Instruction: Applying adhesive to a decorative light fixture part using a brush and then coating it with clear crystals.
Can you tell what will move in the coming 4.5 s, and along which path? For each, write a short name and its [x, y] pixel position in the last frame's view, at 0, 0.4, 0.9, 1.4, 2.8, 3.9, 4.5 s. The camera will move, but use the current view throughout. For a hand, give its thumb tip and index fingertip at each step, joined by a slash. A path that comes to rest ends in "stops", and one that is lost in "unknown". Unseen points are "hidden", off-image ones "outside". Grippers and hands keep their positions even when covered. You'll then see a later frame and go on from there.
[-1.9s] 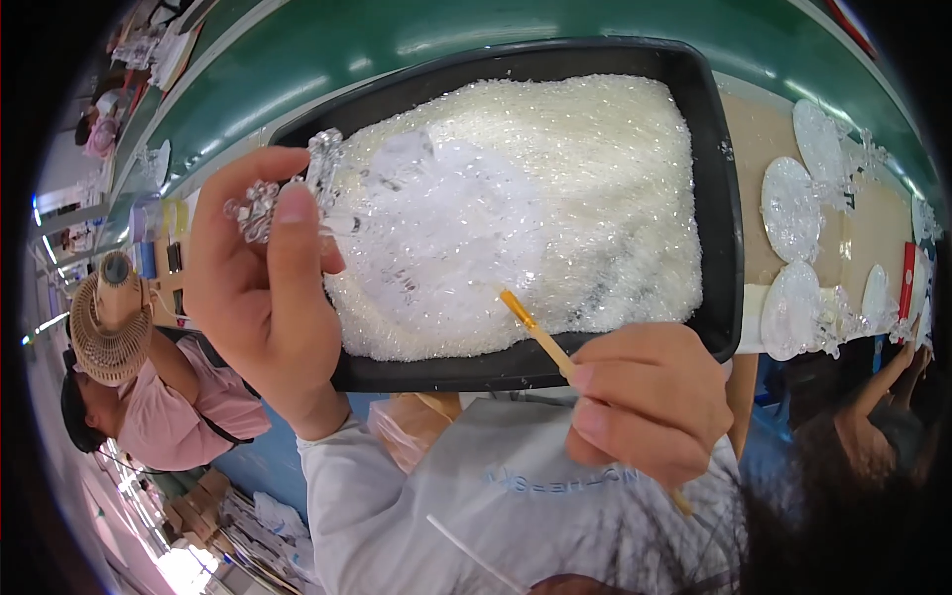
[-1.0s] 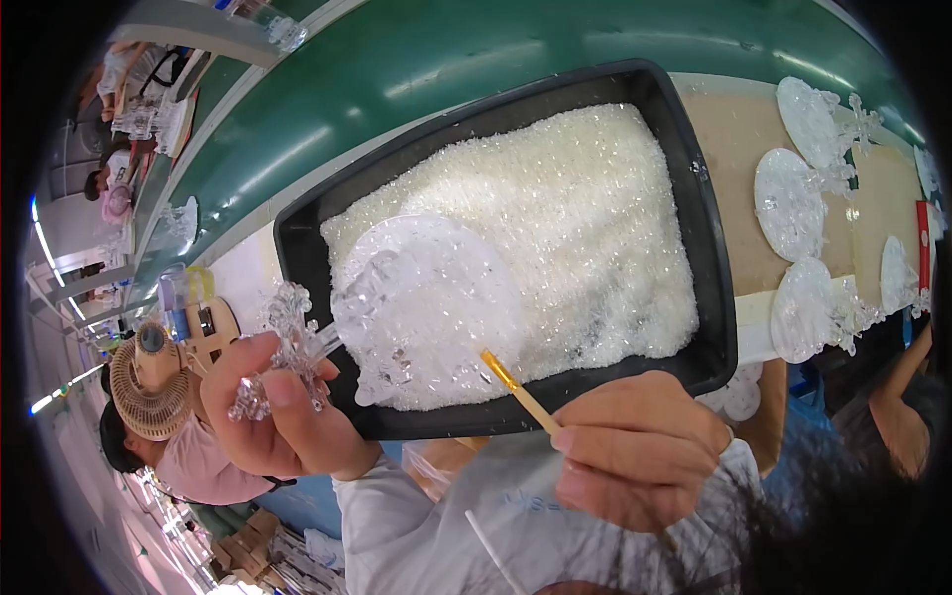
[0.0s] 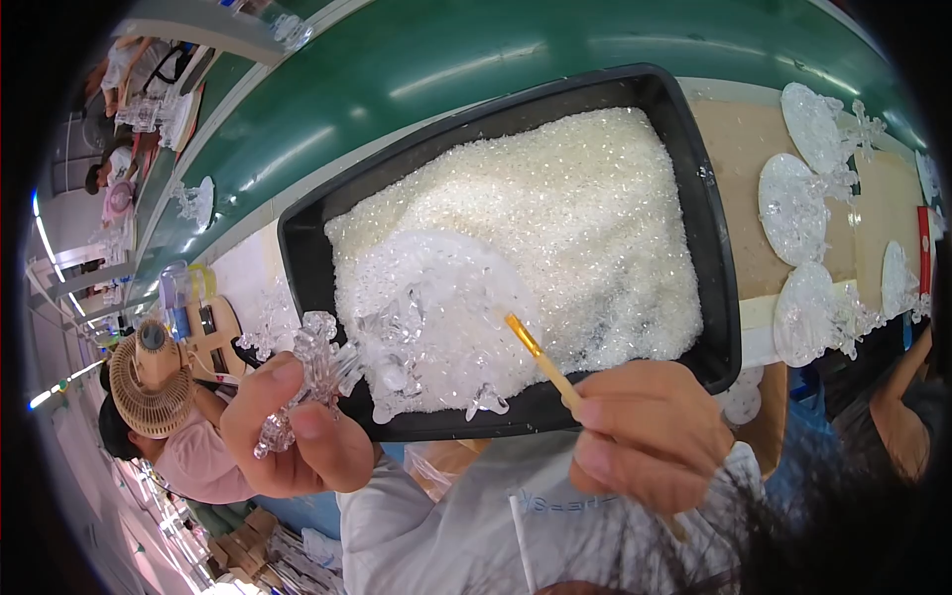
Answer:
small wooden paintbrush: [567, 390] [534, 390] [575, 420] [629, 350] [654, 366] [573, 336] [666, 288]
clear ornament with round white base: [409, 330] [433, 331] [416, 322] outside outside stops
clear ornament with round white base: [198, 204] [198, 204] [198, 204] [198, 204] [211, 122] [427, 322] [428, 313]
left hand: [292, 417]/[260, 379] [339, 407]/[316, 370] [308, 382]/[288, 352] outside [189, 141]/[187, 123] [391, 350]/[386, 293] [397, 331]/[393, 283]
right hand: [575, 432]/[584, 442] [559, 422]/[547, 434] [581, 460]/[591, 460] [594, 367]/[599, 362] [647, 349]/[652, 332] [569, 383]/[552, 360] [653, 292]/[651, 265]

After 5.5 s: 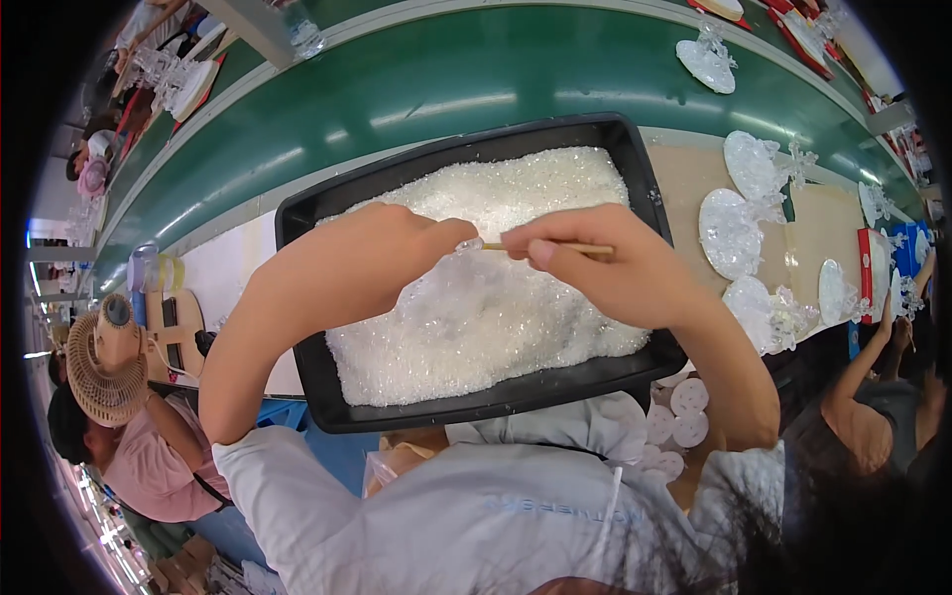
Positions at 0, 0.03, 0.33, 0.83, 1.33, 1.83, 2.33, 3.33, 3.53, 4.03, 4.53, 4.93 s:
small wooden paintbrush: [547, 247] [550, 246] [568, 268] [576, 270] [564, 304] [589, 298] [589, 285] [588, 256] [583, 266] [578, 281] [572, 295] hidden
clear ornament with round white base: [464, 283] [461, 283] [460, 286] [468, 288] [466, 269] [452, 276] [414, 254] [417, 207] [433, 236] [450, 240] [466, 276] [443, 263]
left hand: [404, 264]/[460, 239] [402, 264]/[457, 240] [403, 263]/[456, 248] [448, 252]/[423, 261] [417, 347]/[467, 300] [413, 304]/[413, 265] [356, 309]/[332, 270] [379, 286]/[350, 263] [385, 267]/[359, 237] [375, 267]/[364, 236] [445, 309]/[407, 247] [412, 296]/[369, 239]
right hand: [542, 250]/[522, 233] [548, 259]/[527, 244] [559, 273]/[536, 259] [592, 314]/[571, 287] [578, 357]/[556, 322] [598, 348]/[587, 312] [615, 263]/[576, 224] [558, 244]/[490, 172] [557, 251]/[491, 171] [574, 268]/[543, 151] [563, 312]/[486, 227] [613, 280]/[610, 164]

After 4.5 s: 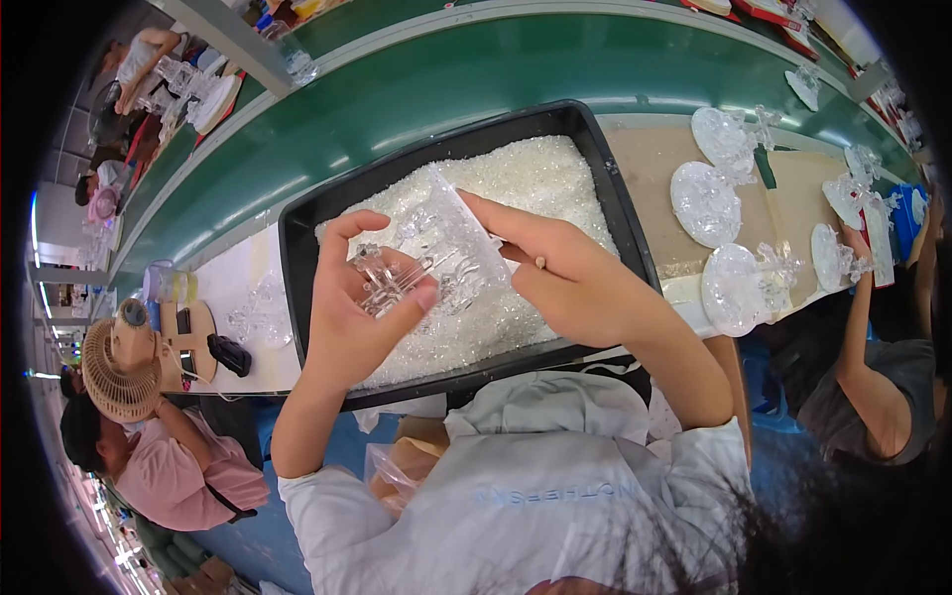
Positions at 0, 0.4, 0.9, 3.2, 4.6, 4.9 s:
small wooden paintbrush: [537, 260] hidden hidden hidden hidden [575, 275]
clear ornament with round white base: [439, 250] [418, 241] [407, 242] [430, 236] stops
left hand: [422, 282]/[387, 230] [391, 268]/[355, 226] [375, 272]/[350, 233] [402, 263]/[375, 254] [379, 275]/[360, 226] [376, 276]/[352, 229]
right hand: [530, 277]/[454, 208] [568, 238]/[544, 132] [528, 299]/[457, 218] [811, 444]/[806, 404] [572, 271]/[482, 181] [574, 235]/[558, 85]

